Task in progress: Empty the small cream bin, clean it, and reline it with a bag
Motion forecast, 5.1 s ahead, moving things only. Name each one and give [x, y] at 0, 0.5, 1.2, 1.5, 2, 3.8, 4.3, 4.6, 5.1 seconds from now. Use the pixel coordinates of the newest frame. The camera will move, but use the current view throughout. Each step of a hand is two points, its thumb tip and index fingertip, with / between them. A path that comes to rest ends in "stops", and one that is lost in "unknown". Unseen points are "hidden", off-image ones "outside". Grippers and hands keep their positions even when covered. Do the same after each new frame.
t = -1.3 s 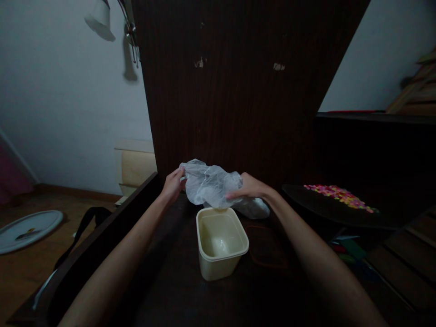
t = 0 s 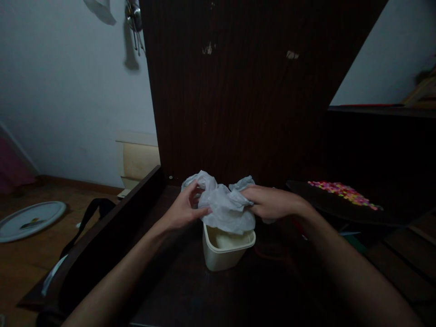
white plastic liner bag: [221, 205] [228, 209] [221, 223] [231, 227] [226, 231] [221, 251] [223, 250] [225, 246] [224, 243]
left hand: [215, 210]/[210, 187] [215, 214]/[209, 192] [213, 231]/[241, 212] [224, 236]/[230, 225] [204, 253]/[199, 266] [210, 242]/[214, 232] [221, 250]/[217, 244] [220, 247]/[215, 245] [208, 209]/[210, 196]
right hand: [249, 212]/[241, 219] [257, 219]/[244, 228] [246, 233]/[238, 249] [256, 235]/[236, 251] [270, 238]/[263, 244] [215, 253]/[215, 249] [223, 249]/[224, 246] [207, 246]/[212, 240] [236, 194]/[228, 195]

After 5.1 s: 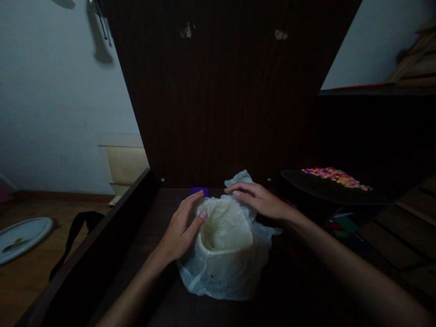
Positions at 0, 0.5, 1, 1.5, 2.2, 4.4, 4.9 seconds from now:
white plastic liner bag: [225, 247] [220, 252] [221, 253] [219, 253] [222, 254] [217, 253] [214, 253]
left hand: [205, 213]/[205, 197] [204, 217]/[205, 204] [203, 214]/[200, 201] [237, 233]/[233, 235] [222, 266]/[222, 262] [223, 261]/[220, 256] [227, 239]/[226, 241]
right hand: [233, 194]/[224, 194] [229, 212]/[225, 203] [239, 190]/[236, 191] [238, 196]/[227, 193] [248, 267]/[233, 196] [232, 270]/[220, 214] [226, 271]/[217, 212]

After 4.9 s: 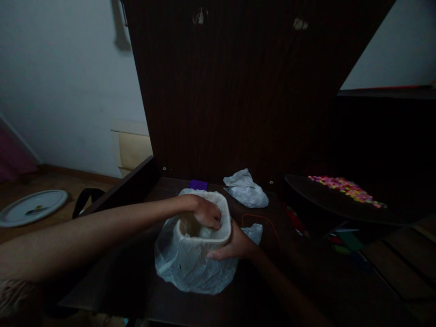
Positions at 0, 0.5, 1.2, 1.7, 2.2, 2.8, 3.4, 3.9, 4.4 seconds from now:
white plastic liner bag: [200, 243] [199, 243] [197, 241] [200, 240] [202, 241] [203, 232] [203, 230] stops
small cream bin: [203, 236] [202, 236] [200, 232] [202, 232] [203, 233] [203, 229] stops
right hand: [208, 262]/[209, 206] [207, 262]/[211, 202] [213, 219]/[209, 185] [213, 207]/[211, 194] [228, 259]/[221, 201] [231, 226]/[222, 227] [225, 247]/[218, 228] [226, 221]/[221, 224] [237, 205]/[224, 194]

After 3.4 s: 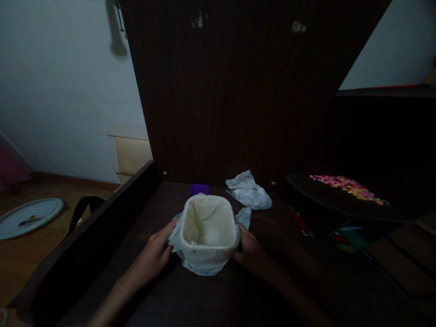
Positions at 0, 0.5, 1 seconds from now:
left hand: [173, 241]/[184, 217] [177, 235]/[188, 213] [188, 251]/[192, 215]
right hand: [231, 252]/[223, 232] [232, 226]/[226, 228] [243, 209]/[228, 198]

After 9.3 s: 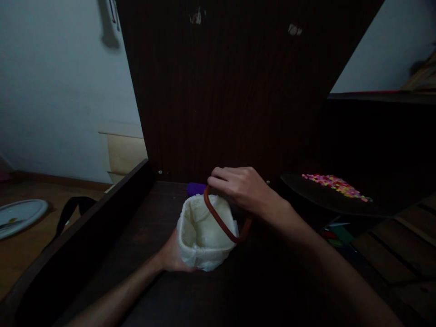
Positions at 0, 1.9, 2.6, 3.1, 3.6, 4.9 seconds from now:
brown bin rim ring: [227, 213] [205, 224] [205, 222] [208, 223] stops
right hand: [217, 182]/[210, 186] [208, 261]/[193, 196] [210, 263]/[194, 194] [212, 259]/[195, 196] [207, 263]/[193, 197] [231, 254]/[221, 197]

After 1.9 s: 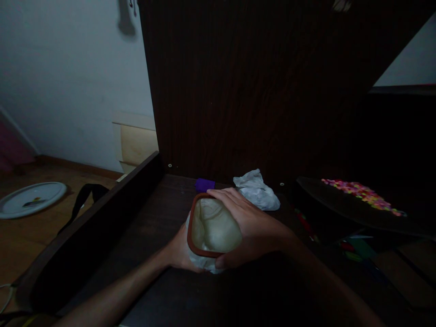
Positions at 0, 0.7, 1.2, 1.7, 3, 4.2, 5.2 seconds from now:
right hand: [219, 264]/[205, 193] [221, 267]/[205, 192] [222, 263]/[206, 194] [217, 266]/[204, 194] [244, 261]/[233, 196] [245, 231]/[243, 239] [232, 253]/[226, 196]

